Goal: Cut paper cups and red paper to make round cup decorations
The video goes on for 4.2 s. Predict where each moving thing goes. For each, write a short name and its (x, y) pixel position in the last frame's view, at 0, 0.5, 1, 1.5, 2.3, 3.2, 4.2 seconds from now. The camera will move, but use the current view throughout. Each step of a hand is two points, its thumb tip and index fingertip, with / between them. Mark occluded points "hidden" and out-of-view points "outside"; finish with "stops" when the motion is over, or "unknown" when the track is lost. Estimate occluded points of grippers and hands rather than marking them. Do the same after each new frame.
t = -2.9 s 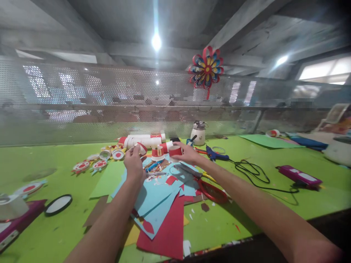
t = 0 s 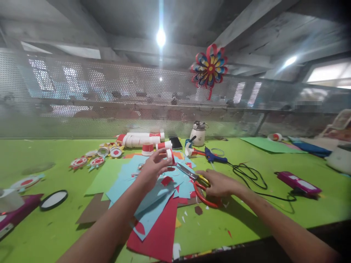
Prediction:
red and white paper cup base: (170, 157) (167, 149) (166, 149) (168, 151) (166, 149) (164, 151) (164, 153)
red-handled scissors: (198, 181) (201, 182) (199, 158) (194, 171) (193, 174) (192, 175) (193, 177)
left hand: (172, 158)/(170, 149) (164, 150)/(166, 141) (168, 151)/(164, 143) (170, 153)/(166, 146) (169, 151)/(165, 144) (167, 150)/(164, 146) (166, 149)/(164, 148)
right hand: (209, 191)/(195, 173) (205, 184)/(200, 176) (190, 158)/(186, 154) (186, 175)/(182, 170) (184, 181)/(181, 178) (185, 179)/(184, 184) (185, 180)/(188, 187)

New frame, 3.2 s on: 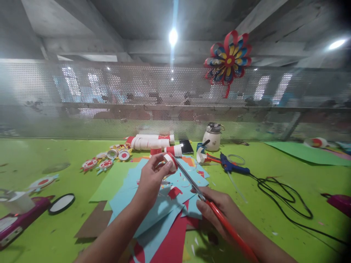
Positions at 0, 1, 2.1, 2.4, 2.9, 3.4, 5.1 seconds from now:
right hand: (196, 202)/(194, 206) (195, 203)/(199, 211) (197, 202)/(199, 214) (198, 199)/(195, 206) (197, 202)/(197, 211) (200, 194)/(197, 201) unknown

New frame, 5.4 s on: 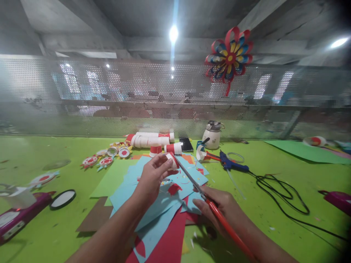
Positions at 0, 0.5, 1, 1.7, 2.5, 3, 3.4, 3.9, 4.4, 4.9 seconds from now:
right hand: (194, 200)/(195, 205) (195, 198)/(197, 205) (194, 199)/(194, 203) (193, 199)/(196, 205) (196, 200)/(202, 209) (195, 199)/(202, 210) (194, 200)/(198, 208) (195, 199)/(204, 210) (195, 200)/(199, 207) (195, 200)/(202, 209)

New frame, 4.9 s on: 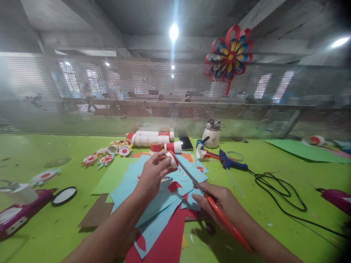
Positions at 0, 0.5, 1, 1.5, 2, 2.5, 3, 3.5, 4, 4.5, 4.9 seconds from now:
right hand: (194, 196)/(201, 205) (194, 196)/(199, 204) (194, 196)/(196, 203) (194, 196)/(193, 197) (193, 195)/(193, 197) (193, 196)/(195, 201) (193, 194)/(195, 202) (193, 195)/(197, 203) (192, 195)/(195, 202) (192, 195)/(192, 199) (192, 196)/(194, 202)

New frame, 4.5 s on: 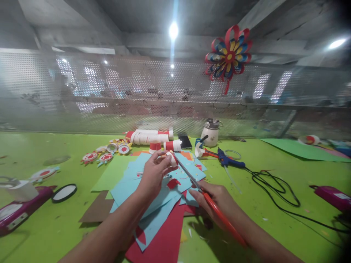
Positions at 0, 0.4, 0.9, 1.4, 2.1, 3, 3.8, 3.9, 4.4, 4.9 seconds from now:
right hand: (191, 191)/(191, 195) (191, 191)/(193, 198) (191, 191)/(196, 201) (191, 191)/(194, 200) stops

